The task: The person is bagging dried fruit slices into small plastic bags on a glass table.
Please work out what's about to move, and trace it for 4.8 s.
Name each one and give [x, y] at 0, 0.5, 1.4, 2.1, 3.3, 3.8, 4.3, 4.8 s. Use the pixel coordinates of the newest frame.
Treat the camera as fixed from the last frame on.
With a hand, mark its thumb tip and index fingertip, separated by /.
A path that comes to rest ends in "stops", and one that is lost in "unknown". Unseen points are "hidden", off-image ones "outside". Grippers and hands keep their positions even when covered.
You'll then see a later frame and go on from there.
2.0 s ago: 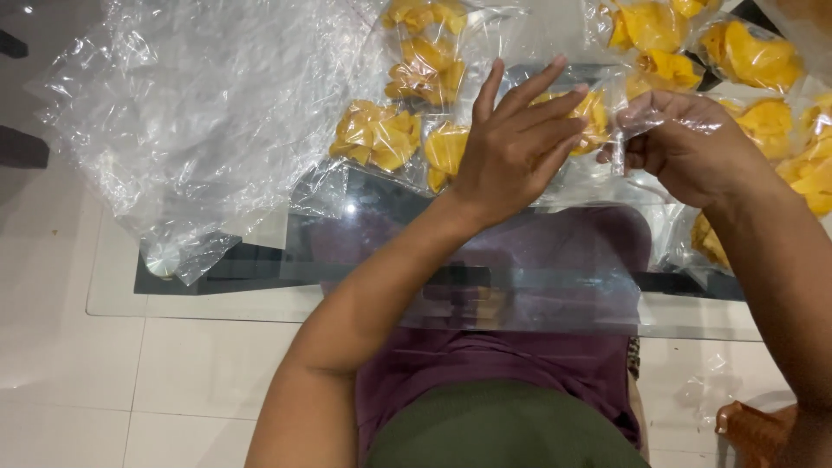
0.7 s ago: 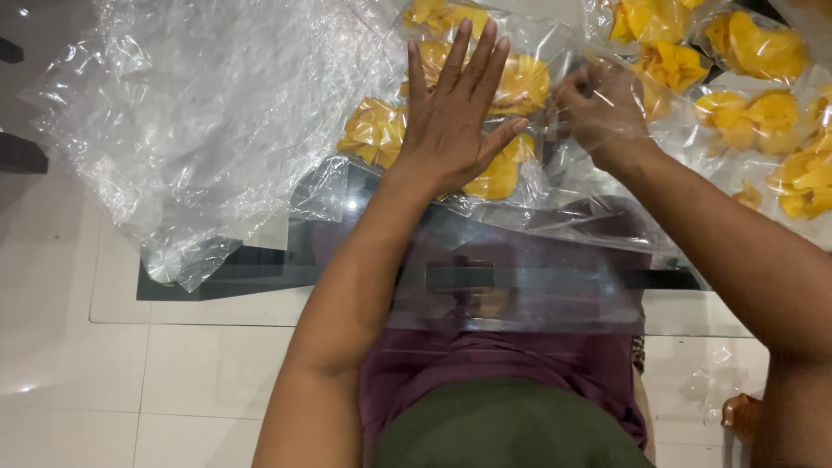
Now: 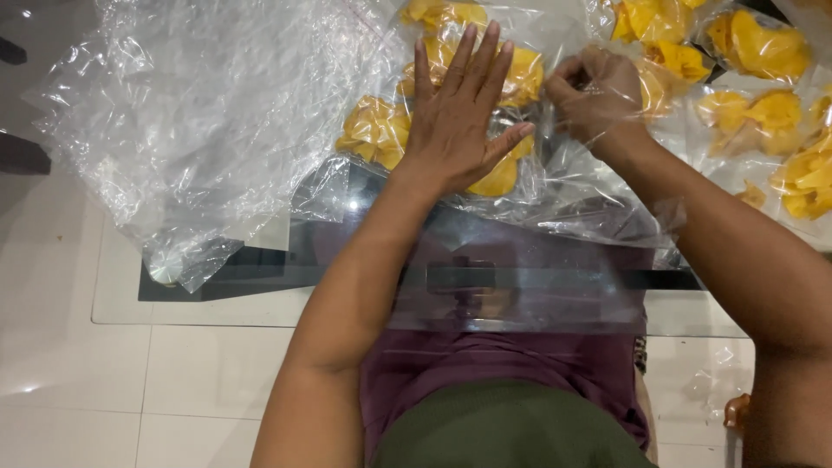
large clear zip bag: [533, 124] [527, 111] [524, 105] stops
small packet of yellow fruit slices: [511, 78] [494, 67] stops
small packet of brownish fruit slices: [750, 199] [750, 199] [750, 199] [750, 199] [741, 212] [624, 126] [509, 42] [332, 42]
left hand: [533, 124]/[511, 41] [524, 106]/[490, 41] [519, 98]/[480, 28] [494, 80]/[479, 72] [488, 92]/[476, 86] [487, 95]/[473, 81] [451, 72]/[464, 58] [287, 18]/[294, 20]
right hand: [552, 84]/[553, 90] [573, 91]/[560, 85] outside/[767, 15] [721, 75]/[736, 53] [729, 206]/[831, 165] unknown

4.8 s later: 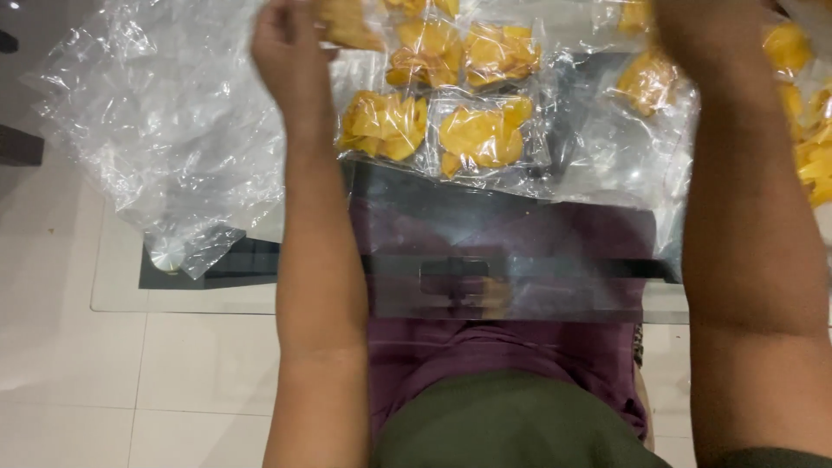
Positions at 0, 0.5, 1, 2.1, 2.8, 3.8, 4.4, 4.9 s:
small packet of brownish fruit slices: [347, 22] [330, 24] [340, 28] stops
small packet of bright yellow fruit slices: [784, 47] [749, 27] [822, 34] [580, 147] [570, 157] [583, 167] [572, 160] [573, 156]
left hand: outside/[308, 0] [298, 37]/[273, 1] [437, 24]/[433, 6] [571, 101]/[577, 90] [575, 97]/[581, 80] [537, 95]/[562, 92] [561, 96]/[547, 85] [535, 100]/[544, 82]
right hand: [550, 18]/[553, 20] [730, 66]/[757, 25] [773, 54]/[809, 2] [581, 96]/[587, 86] [587, 93]/[587, 83] [603, 94]/[596, 85] [590, 102]/[585, 89] [578, 99]/[579, 91]

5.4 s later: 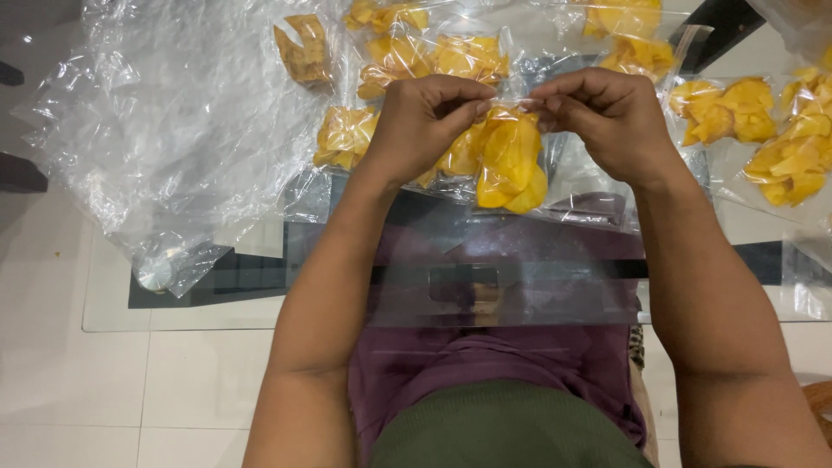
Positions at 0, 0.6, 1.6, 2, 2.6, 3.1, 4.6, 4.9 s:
small packet of bright yellow fruit slices: [511, 160] [521, 146] [482, 57] [477, 76] [583, 29] [734, 60] [536, 94] [488, 73]
left hand: [486, 107]/[493, 92] [502, 104]/[493, 95] [530, 115]/[520, 138] [553, 135]/[539, 149] [533, 113]/[522, 102] [448, 85]/[434, 93] [424, 92]/[444, 31] [423, 81]/[432, 23]
right hand: [547, 99]/[534, 95] [557, 86]/[541, 92] [543, 90]/[535, 111] [543, 86]/[550, 117] [646, 34]/[646, 48] [797, 95]/[769, 83] [601, 76]/[612, 102] [547, 48]/[528, 50]

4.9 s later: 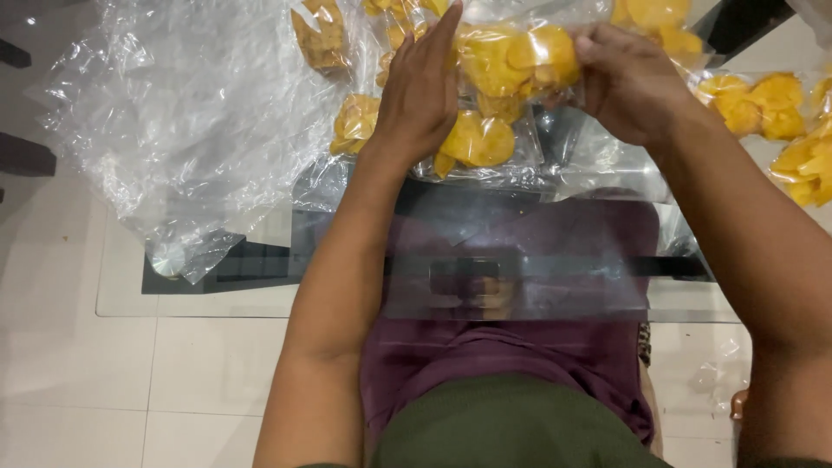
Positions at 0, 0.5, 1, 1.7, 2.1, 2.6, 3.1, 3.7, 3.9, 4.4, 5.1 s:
large clear zip bag: [523, 85] [519, 90] [521, 97] [520, 103] [522, 105] [522, 111] [523, 118] [525, 129] [530, 153] [524, 166] [470, 141]
small packet of yellow fruit slices: [491, 99] [491, 99] [491, 99] [491, 99] [491, 99] [491, 99] [491, 99] [489, 119] [497, 145] [497, 158] [480, 154]
small packet of bright yellow fruit slices: [520, 62] [506, 72] [515, 56] [498, 33] [498, 36] [498, 36] [498, 36] [511, 57] [528, 86] [539, 106] [541, 112]
small packet of yellow fruit slices: [356, 124] [356, 124] [356, 124] [356, 124] [356, 124] [356, 124] [356, 124] [367, 137] [374, 148] [377, 143] [379, 135]
small packet of yellow fruit slices: [476, 140] [476, 140] [476, 140] [476, 140] [476, 140] [476, 140] [476, 140] [460, 208] [461, 248] [462, 259] [438, 232]
small packet of yellow fruit slices: [393, 62] [393, 62] [393, 62] [393, 62] [393, 62] [393, 62] [393, 62] [415, 78] [431, 97] [443, 102] [449, 102]
small packet of yellow fruit slices: [404, 7] [404, 7] [404, 7] [404, 7] [404, 7] [404, 7] [404, 7] [432, 28] [450, 41] [470, 48] [487, 45]
left hand: [443, 71]/[455, 10] [450, 60]/outside [506, 77]/[473, 5] [532, 110]/[511, 33] [531, 113]/[512, 39] [526, 131]/[521, 49] [552, 232]/[537, 229] [527, 224]/[529, 242] [515, 256]/[516, 268] [481, 254]/[486, 238] [400, 233]/[425, 242]
right hand: [575, 39]/[553, 40] [543, 40]/[545, 58] [562, 40]/[524, 56] [525, 74]/[531, 69] [539, 66]/[549, 88] [635, 95]/[658, 46] [700, 20]/[693, 38] [681, 60]/[702, 68] [711, 87]/[712, 94] [669, 137]/[648, 106] [599, 84]/[595, 105]

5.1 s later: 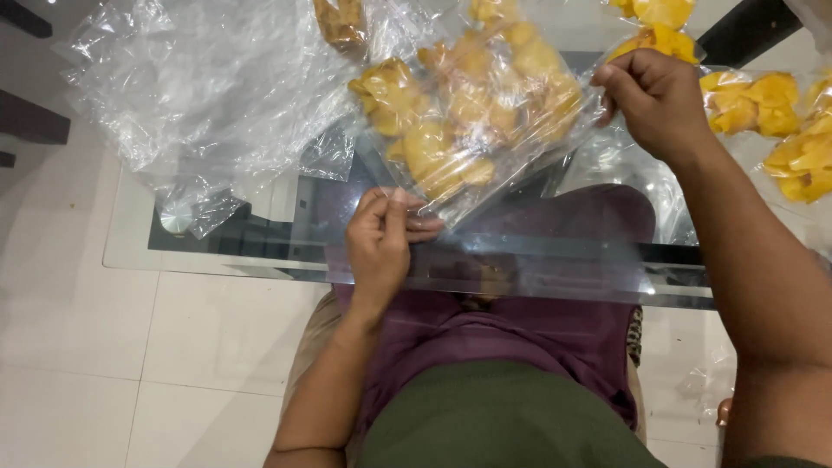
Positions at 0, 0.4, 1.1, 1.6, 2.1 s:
large clear zip bag: [474, 110] [480, 109] [488, 98] [482, 93] [487, 87]
small packet of yellow fruit slices: [482, 112] [489, 109] [498, 97] [491, 92] [497, 79]
small packet of bright yellow fruit slices: [542, 78] [552, 80] [551, 58] [548, 54] [555, 44]
small packet of yellow fruit slices: [389, 95] [399, 83] [398, 64] [399, 52] [422, 71]
small packet of yellow fruit slices: [438, 159] [446, 153] [461, 150] [445, 142] [456, 118]
small packet of yellow fruit slices: [456, 64] [469, 60] [473, 51] [483, 46] [493, 42]
small packet of yellow fruit slices: [495, 9] [509, 8] [523, 5] [528, 2] [541, 10]
left hand: [402, 194]/[426, 208] [399, 173]/[379, 149] [479, 126]/[480, 82] [444, 87]/[438, 39] [329, 113]/[303, 75]
right hand: [601, 68]/[596, 89] [603, 81]/[607, 108] [535, 186]/[486, 112] [511, 146]/[478, 108] [566, 133]/[510, 82]

